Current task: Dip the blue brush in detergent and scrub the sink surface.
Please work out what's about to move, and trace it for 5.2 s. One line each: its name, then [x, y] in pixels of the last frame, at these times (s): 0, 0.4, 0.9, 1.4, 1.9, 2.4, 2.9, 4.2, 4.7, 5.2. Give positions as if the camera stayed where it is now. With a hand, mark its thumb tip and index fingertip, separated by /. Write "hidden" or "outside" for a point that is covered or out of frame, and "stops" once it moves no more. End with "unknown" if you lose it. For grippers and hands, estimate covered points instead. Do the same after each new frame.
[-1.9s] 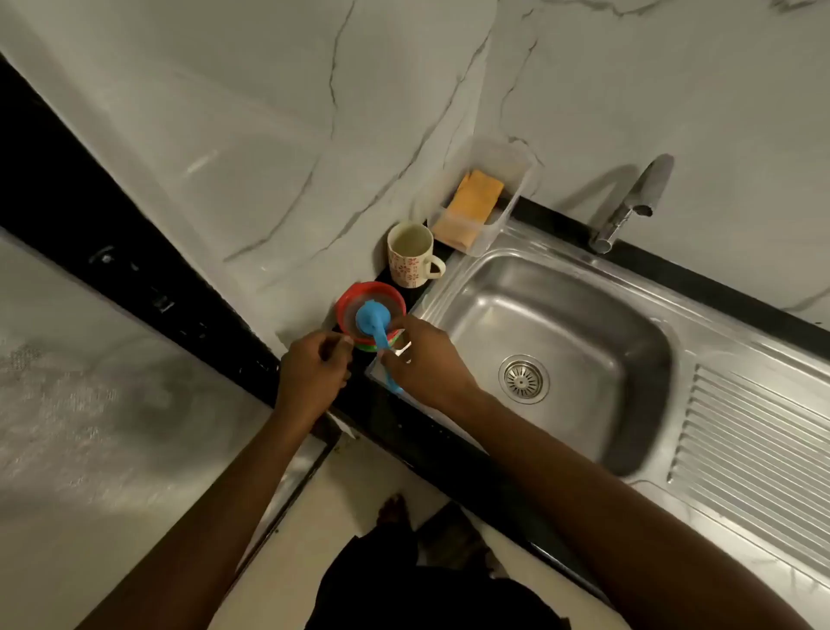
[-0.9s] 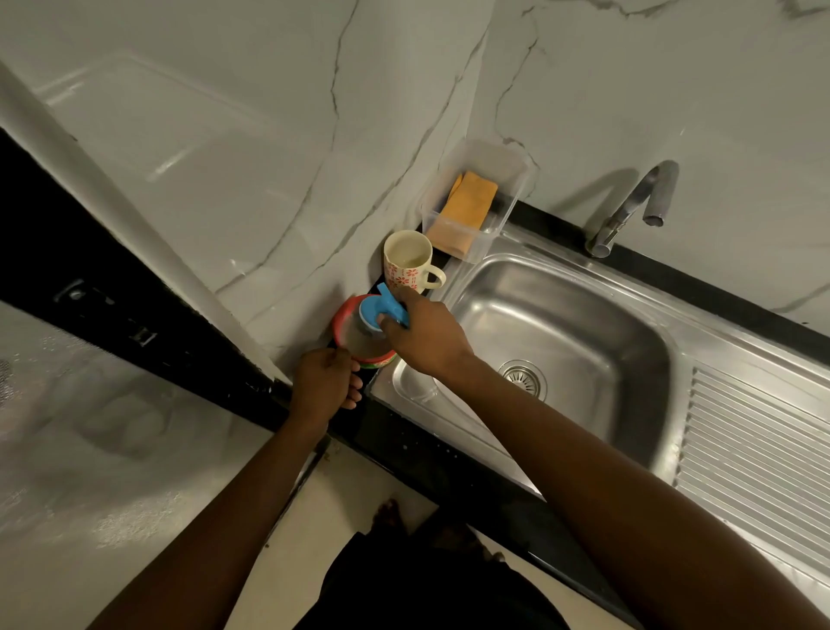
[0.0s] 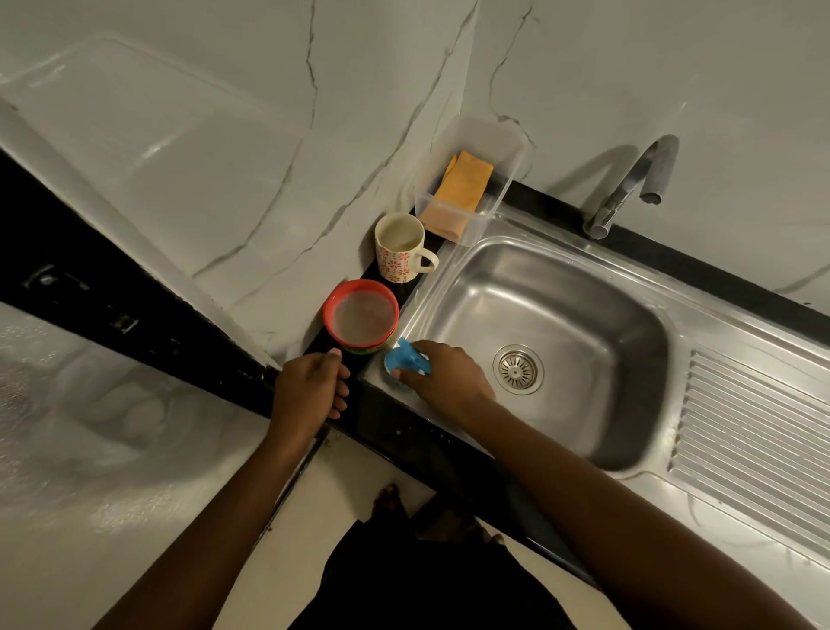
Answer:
blue dish brush: [410, 359] [421, 367] [403, 361] [419, 375] [416, 367] [410, 363] [445, 382] [466, 417] [488, 409] [580, 454]
left hand: [334, 352]/[344, 379] [343, 355]/[351, 381] [351, 357]/[357, 382] [348, 356]/[355, 379] [359, 359]/[365, 384] [358, 357]/[364, 381] [364, 353]/[371, 374] [402, 347]/[408, 368] [432, 358]/[435, 381] [460, 362]/[463, 387]
right hand: [394, 368]/[409, 344] [412, 379]/[424, 350] [403, 372]/[404, 342] [419, 383]/[418, 354] [413, 380]/[417, 346] [404, 376]/[413, 338] [435, 394]/[444, 379] [463, 433]/[464, 394] [476, 423]/[483, 410] [563, 467]/[570, 460]

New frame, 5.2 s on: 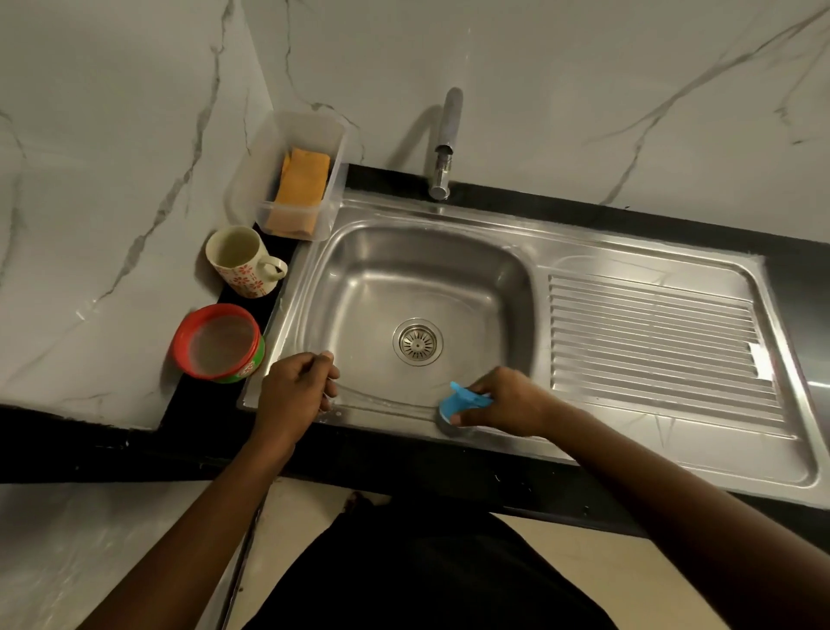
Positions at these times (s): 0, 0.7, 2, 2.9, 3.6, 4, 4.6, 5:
blue dish brush: [464, 401] [484, 419] [592, 399] [546, 442] [588, 432] [596, 421] [612, 410] [668, 425]
left hand: [326, 355]/[336, 379] [366, 357]/[373, 382] [447, 370]/[450, 396] [465, 366]/[466, 390] [485, 373]/[485, 398] [495, 379]/[495, 405] [510, 384]/[511, 409] [523, 390]/[522, 416]
right hand: [449, 418]/[461, 409] [475, 436]/[475, 407] [580, 403]/[595, 385] [537, 455]/[550, 430] [573, 443]/[582, 429] [585, 425]/[600, 406] [603, 412]/[609, 402] [659, 432]/[673, 413]

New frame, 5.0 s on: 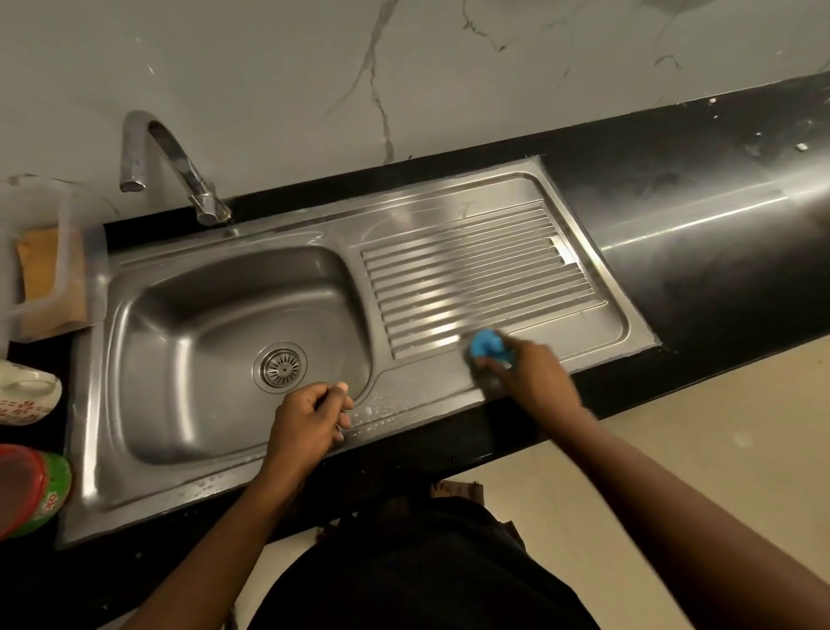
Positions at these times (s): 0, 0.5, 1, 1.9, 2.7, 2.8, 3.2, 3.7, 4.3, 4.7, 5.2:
blue dish brush: [490, 347] [429, 384] [472, 343] [518, 366] [645, 324] [637, 314] [569, 335] [501, 351] [513, 336] [626, 318] [603, 278]
left hand: [341, 382]/[351, 407] [374, 375]/[383, 397] [402, 374]/[412, 396] [423, 359]/[431, 382] [451, 362]/[457, 385] [451, 364]/[457, 387] [448, 361]/[455, 382] [451, 359]/[457, 381] [456, 361]/[462, 383] [458, 356]/[465, 377] [450, 345]/[459, 367]
right hand: [481, 359]/[494, 333] [424, 396]/[433, 355] [462, 355]/[470, 338] [511, 378]/[517, 356] [630, 334]/[641, 322] [623, 324]/[636, 313] [560, 344]/[569, 324] [498, 360]/[503, 335] [506, 345]/[514, 327] [628, 333]/[640, 301] [606, 291]/[614, 267]

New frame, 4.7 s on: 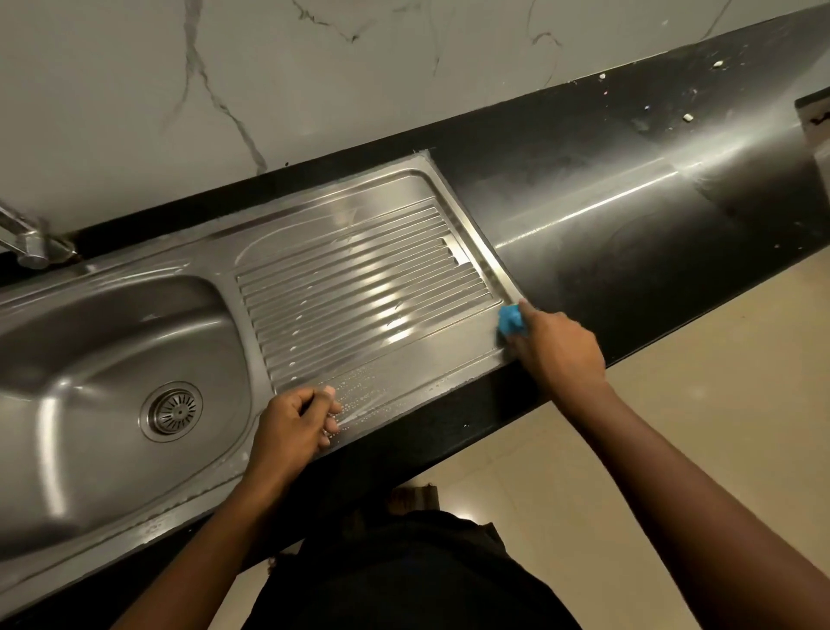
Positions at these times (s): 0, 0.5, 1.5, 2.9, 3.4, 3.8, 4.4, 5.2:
blue dish brush: [512, 320] [490, 278] [506, 311] [340, 355] [280, 381] [343, 347] [319, 361] outside
left hand: [328, 388]/[338, 409] [317, 377]/[331, 400] [314, 379]/[327, 402] [236, 410]/[251, 433] [188, 426]/[205, 451] [154, 446]/[172, 472] [109, 468]/[129, 493] outside
right hand: [515, 335]/[525, 299] [492, 292]/[500, 265] [499, 322]/[515, 298] [330, 366]/[345, 336] [268, 390]/[288, 357] [327, 363]/[347, 351] [306, 376]/[327, 354] outside

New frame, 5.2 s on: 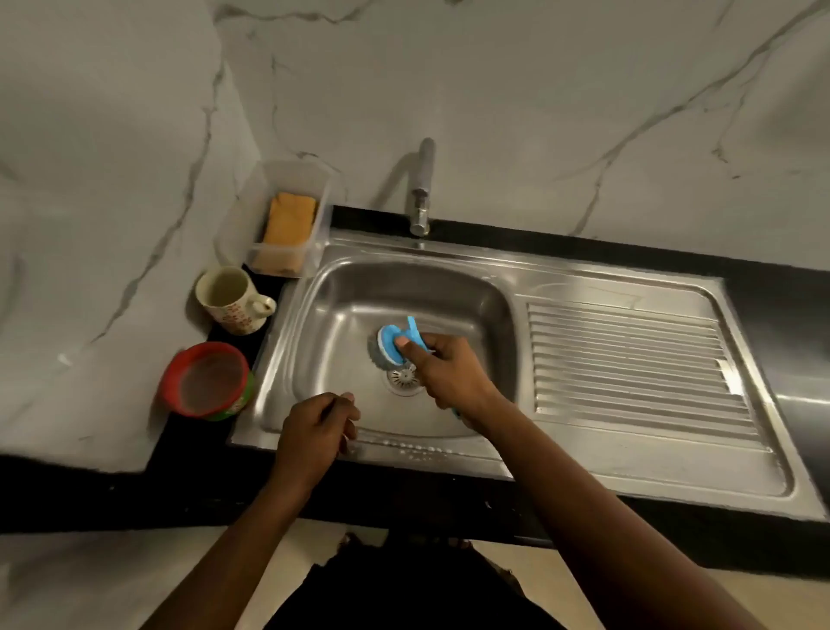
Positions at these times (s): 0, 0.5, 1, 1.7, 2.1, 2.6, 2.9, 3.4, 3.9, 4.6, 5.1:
blue dish brush: [406, 342] [199, 362] [209, 358] [632, 358] [647, 383] [621, 390] [595, 383] [711, 390] [574, 356] [560, 345] [600, 350]
left hand: [348, 396]/[357, 421] [253, 419]/[264, 442] [246, 422]/[258, 444] [488, 381]/[490, 404] [566, 394]/[570, 419] [543, 391]/[545, 414] [531, 397]/[531, 421] [538, 395]/[541, 419] [548, 395]/[551, 421] [554, 387]/[560, 410] [558, 386]/[562, 411]
right hand: [404, 335]/[399, 353] [197, 365]/[195, 356] [207, 356]/[221, 363] [637, 351]/[621, 361] [644, 383]/[643, 387] [622, 395]/[625, 374] [593, 387]/[597, 376] [708, 394]/[713, 387] [580, 367]/[582, 341] [563, 354]/[566, 331] [605, 354]/[608, 334]

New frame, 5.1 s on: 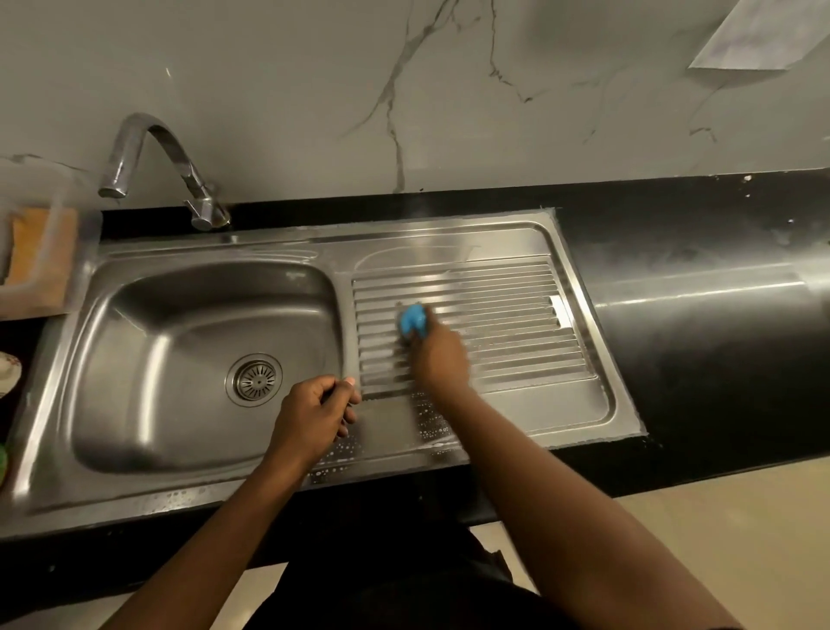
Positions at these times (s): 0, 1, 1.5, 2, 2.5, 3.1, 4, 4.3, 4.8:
blue dish brush: [415, 320] [410, 354] [497, 341] [556, 352] [441, 380] [574, 312] [543, 289] [400, 310] [518, 294]
left hand: [350, 378]/[357, 404] [389, 373]/[395, 397] [382, 372]/[389, 395] [392, 370]/[400, 393] [417, 366]/[424, 389] [432, 369]/[439, 393] [415, 364]/[425, 388] [395, 361]/[404, 384] [380, 360]/[389, 383]
right hand: [418, 324]/[423, 300] [413, 365]/[422, 327] [498, 349]/[507, 325] [557, 359]/[565, 340] [445, 388]/[454, 353] [576, 322]/[586, 300] [546, 293]/[552, 278] [403, 316]/[410, 286] [519, 298]/[531, 282]

